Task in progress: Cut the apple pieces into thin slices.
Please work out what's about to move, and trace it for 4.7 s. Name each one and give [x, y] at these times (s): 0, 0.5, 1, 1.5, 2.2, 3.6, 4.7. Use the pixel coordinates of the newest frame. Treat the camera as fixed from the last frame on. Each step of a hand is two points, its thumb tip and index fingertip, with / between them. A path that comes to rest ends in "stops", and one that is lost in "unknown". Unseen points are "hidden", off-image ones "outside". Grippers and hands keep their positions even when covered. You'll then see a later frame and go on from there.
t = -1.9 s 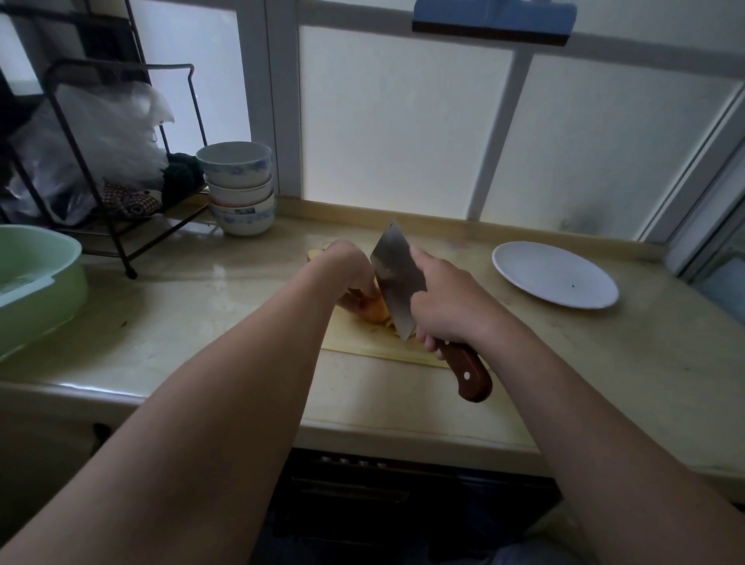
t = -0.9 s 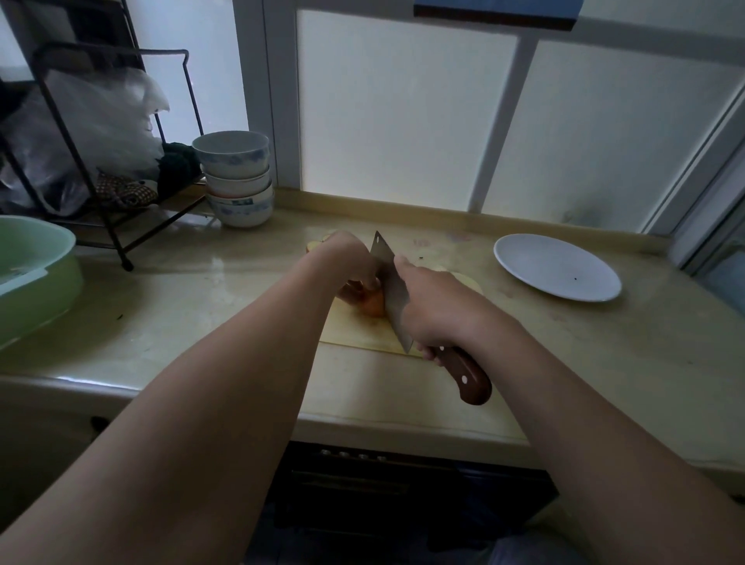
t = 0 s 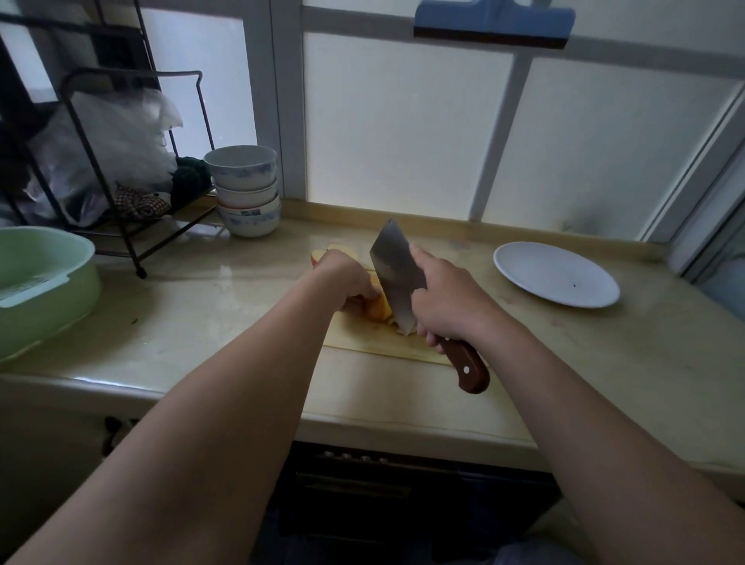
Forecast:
cleaver with brown wooden handle: [403, 287] [400, 287] [403, 305] [416, 291] [408, 295] [385, 303] [395, 284]
left hand: [386, 296]/[363, 286] [375, 294]/[360, 286] [375, 297]/[362, 288] [382, 295]/[361, 286] [372, 298]/[361, 289] stops
right hand: [428, 300]/[411, 232] [426, 303]/[408, 235] [431, 320]/[400, 252] [440, 304]/[415, 238] [433, 307]/[411, 238] [407, 319]/[383, 257] [419, 295]/[401, 231]

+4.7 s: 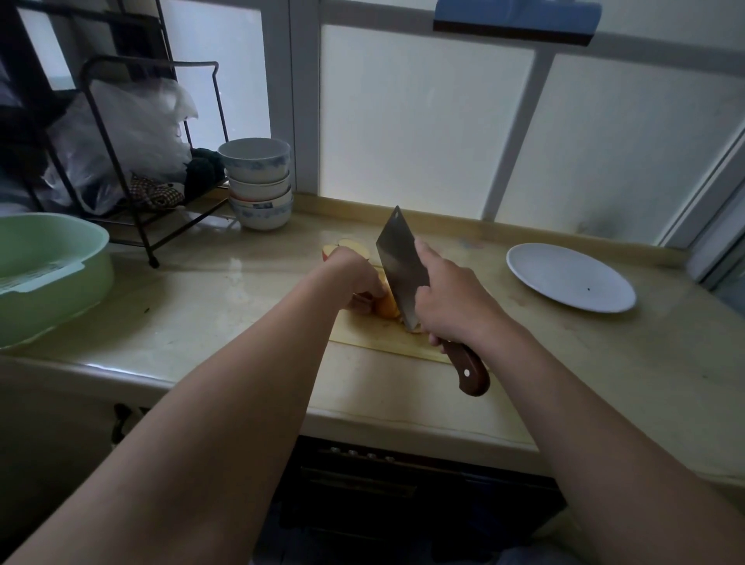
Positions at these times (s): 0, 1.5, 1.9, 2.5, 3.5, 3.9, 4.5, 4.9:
cleaver with brown wooden handle: [407, 282] [392, 301] [394, 294] [408, 287] [400, 304] [395, 298] [388, 291] [403, 309]
right hand: [431, 294]/[415, 228] [413, 322]/[391, 254] [416, 308]/[396, 246] [431, 304]/[421, 234] [425, 333]/[408, 250] [419, 317]/[400, 246] [407, 303]/[394, 242] [425, 326]/[405, 259]

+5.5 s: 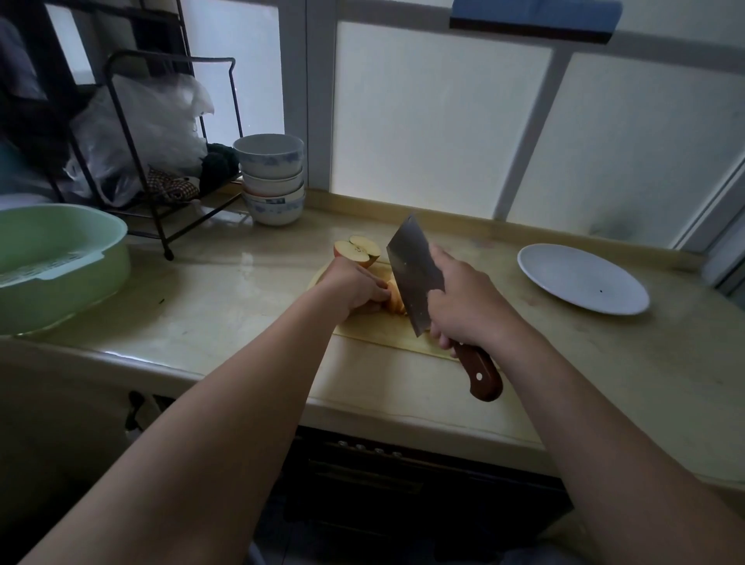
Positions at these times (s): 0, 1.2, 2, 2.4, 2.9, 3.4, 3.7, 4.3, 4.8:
cleaver with brown wooden handle: [419, 287] [413, 301] [426, 290] [427, 268] [409, 274] [409, 277] [411, 289] [409, 293] [402, 285]
left hand: [389, 294]/[385, 288] [401, 316]/[397, 293] [399, 288]/[399, 271] [391, 277]/[387, 270] [383, 288]/[380, 292] [392, 287]/[386, 292] [392, 286]/[386, 291] [393, 283]/[384, 289] [390, 281]/[380, 284]
right hand: [441, 299]/[432, 231] [435, 311]/[413, 262] [449, 298]/[438, 236] [447, 282]/[442, 218] [428, 290]/[426, 227] [428, 294]/[425, 229] [429, 308]/[424, 236] [426, 313]/[419, 240] [417, 308]/[409, 235]

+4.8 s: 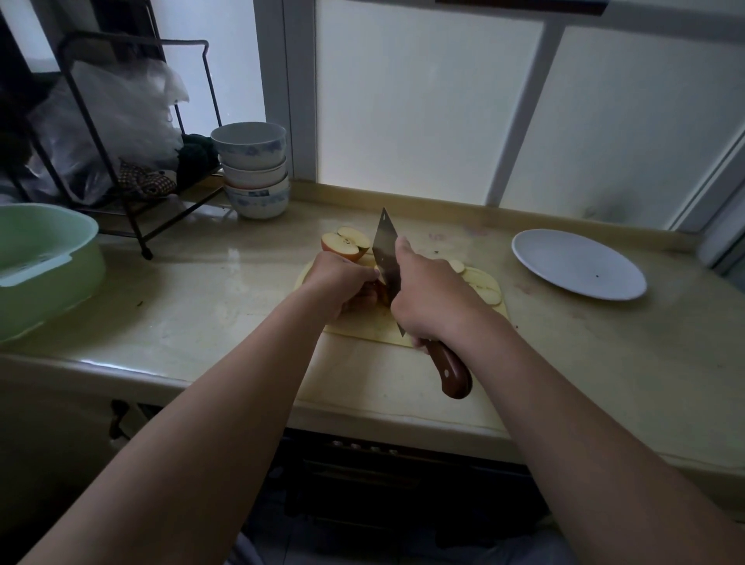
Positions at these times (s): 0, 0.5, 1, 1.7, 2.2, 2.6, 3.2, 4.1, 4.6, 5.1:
cleaver with brown wooden handle: [392, 278] [393, 284] [389, 286] [404, 278] [407, 276] [405, 276] [409, 287] [391, 286] [430, 267] [520, 280]
sliced apple piece: [377, 292] [373, 293] [371, 297] [379, 296] [382, 291] [381, 291] [381, 291] [372, 297] [385, 287] [450, 285]
left hand: [381, 273]/[371, 278] [382, 274]/[372, 284] [386, 279]/[380, 288] [381, 283]/[381, 285] [383, 288]/[383, 285] [383, 288]/[384, 283] [382, 287]/[383, 289] [389, 280]/[379, 293] [372, 285]/[373, 277] [387, 277]/[384, 271]
right hand: [409, 302]/[398, 225] [406, 312]/[404, 231] [405, 300]/[392, 240] [426, 297]/[419, 223] [426, 294]/[422, 221] [424, 290]/[420, 220] [426, 302]/[416, 227] [412, 302]/[396, 238] [455, 276]/[444, 219] [537, 297]/[523, 260]

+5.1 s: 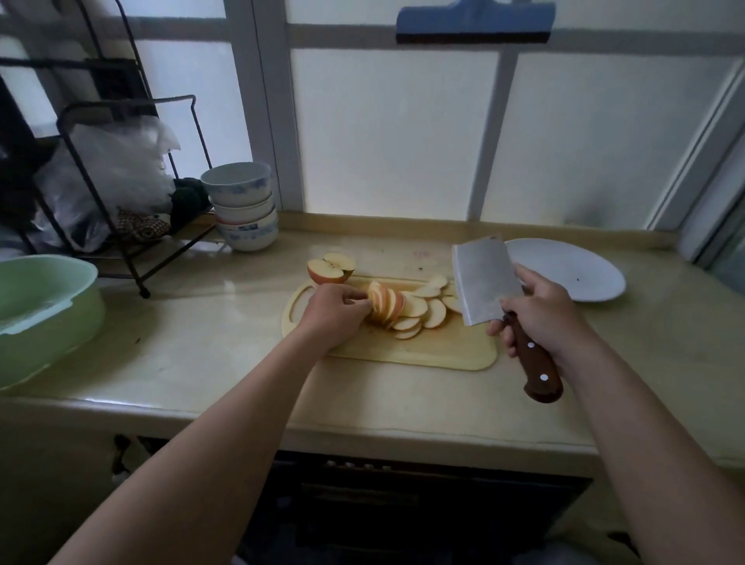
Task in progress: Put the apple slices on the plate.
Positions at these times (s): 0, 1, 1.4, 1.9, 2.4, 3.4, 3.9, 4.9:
cleaver with brown wooden handle: [491, 290] [522, 319] [477, 292] [430, 323] [442, 334] [464, 331] [452, 340] [539, 324]
left hand: [370, 297]/[368, 291] [415, 302]/[389, 271] [376, 258]/[372, 255] [402, 299]/[404, 286] [407, 305]/[410, 314] [372, 258]/[373, 256] [378, 312]/[380, 310] [404, 305]/[377, 272]
right hand: [510, 305]/[491, 271] [540, 329]/[523, 291] [497, 311]/[489, 286] [461, 339]/[461, 325] [473, 349]/[473, 342] [529, 359]/[528, 344] [519, 372]/[516, 357] [547, 349]/[535, 345]

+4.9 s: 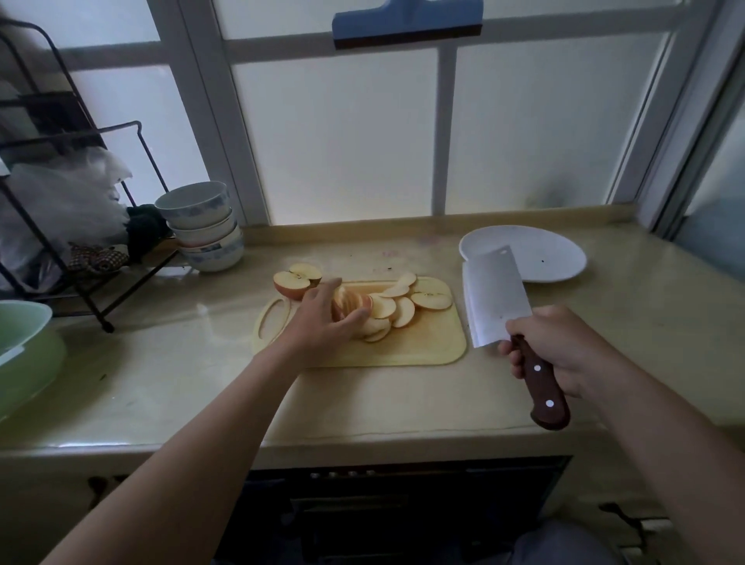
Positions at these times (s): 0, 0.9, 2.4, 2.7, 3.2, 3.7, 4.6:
cleaver with brown wooden handle: [502, 310] [493, 330] [452, 339] [432, 346] [439, 347] [444, 343] [510, 305]
sliced apple piece: [375, 308] [375, 308] [369, 302] [363, 298] [380, 295] [408, 288] [523, 243]
left hand: [370, 307]/[342, 278] [384, 315]/[355, 280] [382, 296]/[368, 272] [397, 314]/[382, 276] [409, 318]/[397, 281] [413, 314]/[403, 280] [476, 279]/[465, 252]
right hand: [512, 334]/[500, 331] [500, 348]/[506, 352] [468, 349]/[471, 350] [448, 357]/[450, 358] [454, 355]/[454, 357] [461, 352]/[463, 352] [523, 316]/[532, 314]

